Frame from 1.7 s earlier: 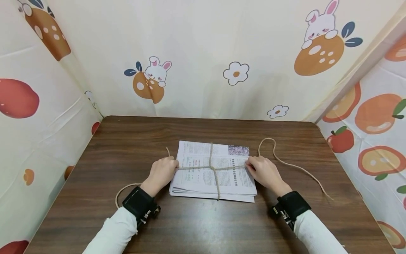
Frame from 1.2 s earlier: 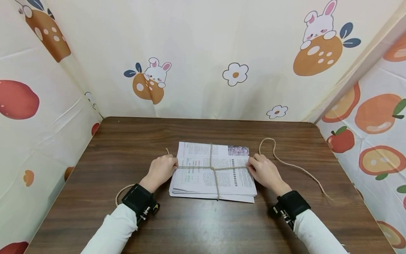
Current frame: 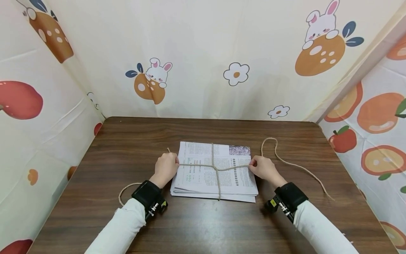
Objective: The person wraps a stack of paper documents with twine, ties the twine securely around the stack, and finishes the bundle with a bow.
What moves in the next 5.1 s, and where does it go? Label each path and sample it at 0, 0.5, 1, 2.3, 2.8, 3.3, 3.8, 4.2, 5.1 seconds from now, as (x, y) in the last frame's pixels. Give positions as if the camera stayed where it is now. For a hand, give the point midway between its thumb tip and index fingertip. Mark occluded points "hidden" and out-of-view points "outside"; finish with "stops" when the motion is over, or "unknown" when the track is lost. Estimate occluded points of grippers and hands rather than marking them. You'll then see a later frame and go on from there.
stack of folded newspapers: (214, 171) (214, 171) (213, 171) (213, 172) (214, 167) (218, 144) (219, 177) stops
length of tan twine: (215, 168) (215, 168) (214, 168) (214, 170) (214, 166) (217, 141) (217, 175) stops
left hand: (177, 165) (177, 162) (177, 161) (176, 166) (175, 160) (173, 146) (178, 177) (175, 185) (158, 180)
right hand: (252, 168) (252, 165) (251, 165) (250, 168) (252, 158) (262, 150) (259, 176) (258, 184) (273, 188)

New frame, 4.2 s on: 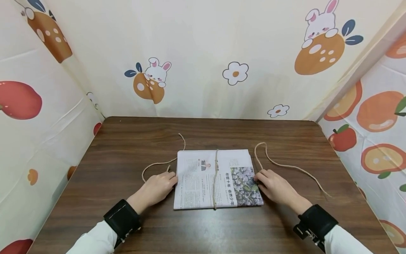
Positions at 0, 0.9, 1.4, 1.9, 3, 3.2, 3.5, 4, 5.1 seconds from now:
length of tan twine: (216, 176) (215, 177) (216, 177) (216, 177) (215, 176) (215, 177) (215, 177) (213, 176) (215, 166)
left hand: (174, 184) (157, 180) (151, 162) (144, 164) (139, 146) (150, 142) (168, 141) (196, 152) (183, 170)
right hand: (258, 184) (272, 187) (269, 182) (263, 188) (261, 180) (253, 173) (232, 168) (215, 162) (266, 144)

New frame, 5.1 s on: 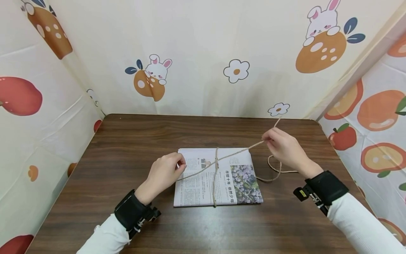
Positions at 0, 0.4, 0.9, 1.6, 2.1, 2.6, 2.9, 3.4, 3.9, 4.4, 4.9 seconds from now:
length of tan twine: (216, 164) (216, 170) (216, 173) stops
left hand: (183, 167) (181, 174) (182, 179) (180, 180) (178, 181) (178, 182) (178, 183) (178, 184) (178, 183) (180, 180) (193, 167)
right hand: (267, 142) (267, 156) (264, 164) (266, 162) (297, 168) (316, 178) (318, 179) (324, 172) (332, 144) (301, 124) (260, 130)

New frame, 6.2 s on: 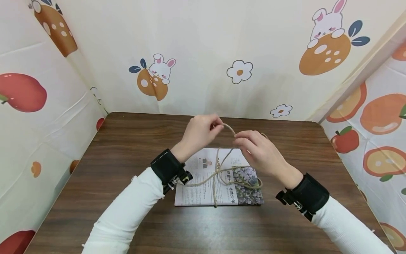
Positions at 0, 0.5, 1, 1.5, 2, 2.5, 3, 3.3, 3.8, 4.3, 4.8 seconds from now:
left hand: (222, 126) (195, 107) (180, 124) (183, 146) (196, 157) (200, 160) (200, 165) (204, 167) stops
right hand: (238, 146) (238, 168) (230, 186) (224, 191) (220, 191) (222, 184) (222, 183) (221, 183) (222, 185) (217, 188) (216, 186)

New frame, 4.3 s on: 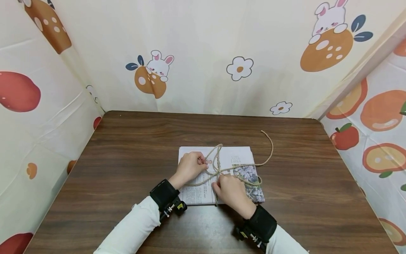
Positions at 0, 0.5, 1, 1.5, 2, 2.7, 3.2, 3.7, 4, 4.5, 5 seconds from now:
length of tan twine: (217, 172) (217, 172) (217, 173) (218, 172) (218, 173) (223, 172) (227, 172) (227, 172) (226, 172) (224, 170) (218, 171)
left hand: (206, 166) (207, 168) (211, 171) (214, 174) (205, 163) (223, 179) (224, 179) (225, 176) (225, 175) (223, 168) (200, 163)
right hand: (218, 187) (217, 186) (223, 180) (226, 181) (229, 182) (233, 178) (239, 177) (246, 170) (247, 168) (252, 166) (254, 165)

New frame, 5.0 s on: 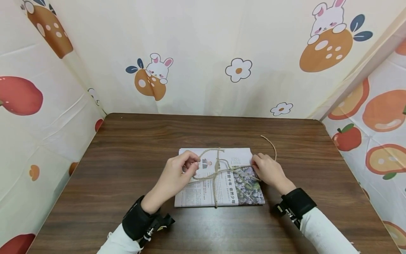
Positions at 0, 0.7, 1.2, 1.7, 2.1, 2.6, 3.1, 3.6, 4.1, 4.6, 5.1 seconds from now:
left hand: (198, 165) (169, 178) (167, 179) (200, 182) (210, 183) (207, 181) (203, 182) (198, 186) (202, 186) (213, 181) (210, 183)
right hand: (254, 166) (258, 165) (255, 165) (239, 168) (236, 170) (239, 167) (240, 165) (240, 164) (241, 167) (234, 169) (233, 169)

